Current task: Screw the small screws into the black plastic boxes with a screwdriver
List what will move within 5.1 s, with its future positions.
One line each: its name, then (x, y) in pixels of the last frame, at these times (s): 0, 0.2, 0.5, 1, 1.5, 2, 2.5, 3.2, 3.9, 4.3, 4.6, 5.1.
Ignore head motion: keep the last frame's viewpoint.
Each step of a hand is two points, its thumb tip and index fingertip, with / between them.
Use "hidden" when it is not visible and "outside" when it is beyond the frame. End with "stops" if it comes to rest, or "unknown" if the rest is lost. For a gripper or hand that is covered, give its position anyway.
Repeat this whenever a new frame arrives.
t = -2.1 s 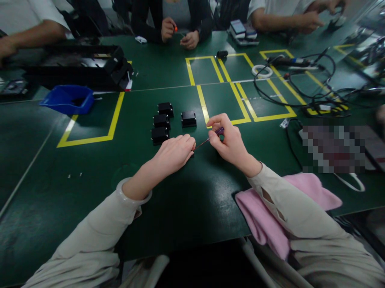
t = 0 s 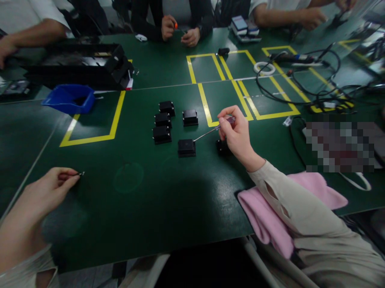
purple-handled screwdriver: (217, 127) (215, 125) (215, 121) (219, 120) (212, 131) (210, 133) (210, 135) (209, 138) (210, 138) (211, 135) stops
left hand: (72, 175)/(73, 176) (74, 161)/(73, 158) (165, 153)/(165, 138) (192, 154)/(190, 141) (195, 156)/(193, 147) (196, 157)/(194, 148) (196, 159)/(194, 147) (192, 162)/(192, 150) (191, 160)/(196, 146) (197, 158)/(194, 145) (198, 155)/(192, 145) (197, 154)/(192, 145)
right hand: (218, 116)/(221, 120) (218, 114)/(221, 120) (216, 115)/(219, 119) (212, 117)/(214, 120) (206, 126)/(211, 129) (203, 129)/(209, 132) (202, 130)/(209, 133) (198, 135)/(211, 139) (202, 134)/(212, 138) (202, 129)/(213, 134) (202, 129)/(213, 134) (210, 127)/(213, 129)

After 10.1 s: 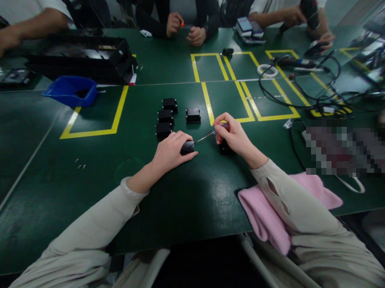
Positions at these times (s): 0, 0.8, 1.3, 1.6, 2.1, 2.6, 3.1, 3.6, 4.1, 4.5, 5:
right hand: (210, 125)/(216, 126) (210, 125)/(215, 128) (209, 126)/(216, 130) (210, 128)/(216, 128) (210, 128)/(215, 126) (210, 128)/(214, 127) (208, 126)/(215, 130) (209, 126)/(215, 128) (208, 126)/(214, 127) (208, 133)/(213, 128) (210, 128)/(214, 125)

